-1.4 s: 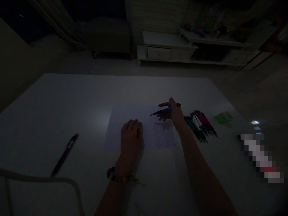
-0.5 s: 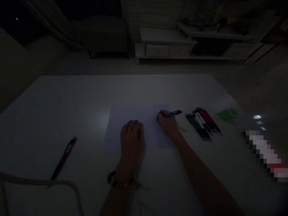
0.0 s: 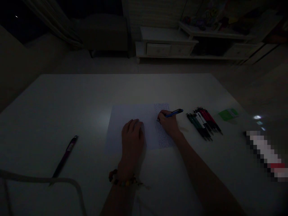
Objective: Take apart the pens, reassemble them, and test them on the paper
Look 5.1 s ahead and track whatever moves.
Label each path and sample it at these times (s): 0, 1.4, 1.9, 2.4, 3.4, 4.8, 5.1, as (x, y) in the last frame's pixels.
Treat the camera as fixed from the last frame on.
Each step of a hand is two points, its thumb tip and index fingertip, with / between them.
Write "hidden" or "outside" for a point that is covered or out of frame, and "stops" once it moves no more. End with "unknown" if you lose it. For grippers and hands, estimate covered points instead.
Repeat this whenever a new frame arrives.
blue pen: (171, 115) (209, 117) hidden hidden hidden hidden hidden
purple pen barrel: (66, 156) (66, 156) (60, 161) (145, 200) (166, 205) (154, 174) (155, 174)
left hand: (141, 129)/(144, 123) (107, 148)/(107, 136) (50, 192)/(52, 188) outside outside (158, 202)/(158, 193) (158, 202)/(158, 194)
right hand: (160, 115)/(159, 119) (210, 122)/(211, 110) (236, 166)/(226, 153) outside outside (171, 204)/(170, 199) (170, 202)/(169, 196)

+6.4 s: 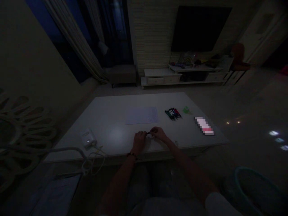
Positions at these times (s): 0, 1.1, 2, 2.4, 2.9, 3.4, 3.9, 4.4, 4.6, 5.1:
black pen grip section: hidden hidden (165, 128) (152, 125) stops
thin pen refill: hidden hidden (149, 132) (148, 132) (149, 133) (149, 133) (150, 133) (155, 130) (152, 129) (152, 130)
left hand: (146, 135)/(146, 135) (145, 136)/(147, 133) (145, 136)/(147, 133) (145, 137)/(147, 134) (146, 137)/(148, 134) (145, 137)/(147, 134) (146, 137)/(148, 135) (147, 136)/(148, 134) (147, 136)/(148, 135) (142, 136)/(141, 131)
right hand: (149, 132)/(151, 133) (150, 130)/(152, 133) (166, 129)/(166, 128) (154, 125)/(154, 125) (152, 132)/(153, 133) (156, 129)/(156, 129) (153, 132)/(153, 133) (160, 130)/(160, 131) (157, 130)/(156, 129) (185, 144)/(184, 139)

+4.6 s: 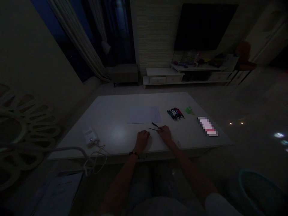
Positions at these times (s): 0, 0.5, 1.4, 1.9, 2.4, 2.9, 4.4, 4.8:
left hand: (149, 135)/(150, 135) (144, 135)/(143, 131) (148, 137)/(148, 134) (145, 132)/(146, 132) (144, 133)/(145, 132) (144, 133)/(146, 132) (146, 135)/(147, 134) (147, 135)/(148, 135)
right hand: (159, 130)/(158, 129) (187, 145)/(186, 139) (159, 131)/(159, 129) (160, 130)/(159, 130) (159, 134)/(157, 134) (158, 133)/(155, 133) (156, 128)/(155, 127) (156, 129)/(157, 128)

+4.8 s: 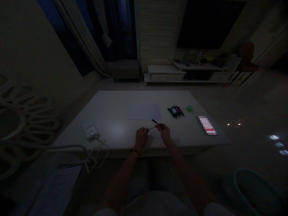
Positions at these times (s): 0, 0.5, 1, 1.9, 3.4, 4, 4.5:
purple pen barrel: (145, 130) (146, 130) (145, 130) (147, 131) (150, 131) stops
black pen grip section: (155, 121) (155, 121) (155, 121) (156, 129) stops
right hand: (157, 126)/(157, 125) (153, 128)/(153, 128) (156, 123)/(157, 121) (157, 130)/(155, 128) (155, 127)/(159, 135) stops

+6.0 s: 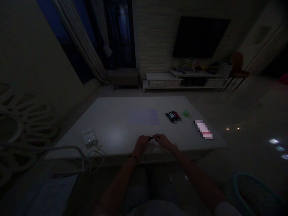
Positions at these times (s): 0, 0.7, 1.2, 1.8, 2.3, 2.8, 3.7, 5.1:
purple pen barrel: (150, 138) (157, 129) (159, 105) (157, 107) (154, 109) (156, 112) (156, 111) (165, 117)
left hand: (149, 141)/(150, 138) (153, 132)/(154, 128) (142, 116)/(144, 115) (145, 118)/(146, 117) (145, 118)/(146, 117) (145, 118)/(146, 117) (145, 118)/(147, 117) (116, 138)/(117, 135)
right hand: (153, 136)/(155, 141) (160, 130)/(160, 130) (158, 105)/(157, 107) (161, 101)/(159, 106) (150, 106)/(150, 110) (151, 113)/(150, 115) (151, 112)/(151, 113) (190, 145)/(191, 139)

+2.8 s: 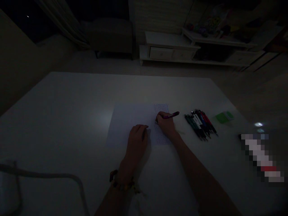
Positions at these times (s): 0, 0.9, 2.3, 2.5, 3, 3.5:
purple pen barrel: (168, 116) (171, 115) (187, 126) stops
left hand: (146, 131)/(149, 127) (147, 131)/(150, 127) (73, 201)/(77, 183) (68, 201)/(71, 183) (69, 201)/(73, 183) (67, 207)/(71, 187)
right hand: (158, 117)/(157, 121) (160, 115)/(158, 116) (238, 194)/(237, 176) (239, 194)/(238, 176) (242, 196)/(240, 178) (240, 194)/(237, 177)

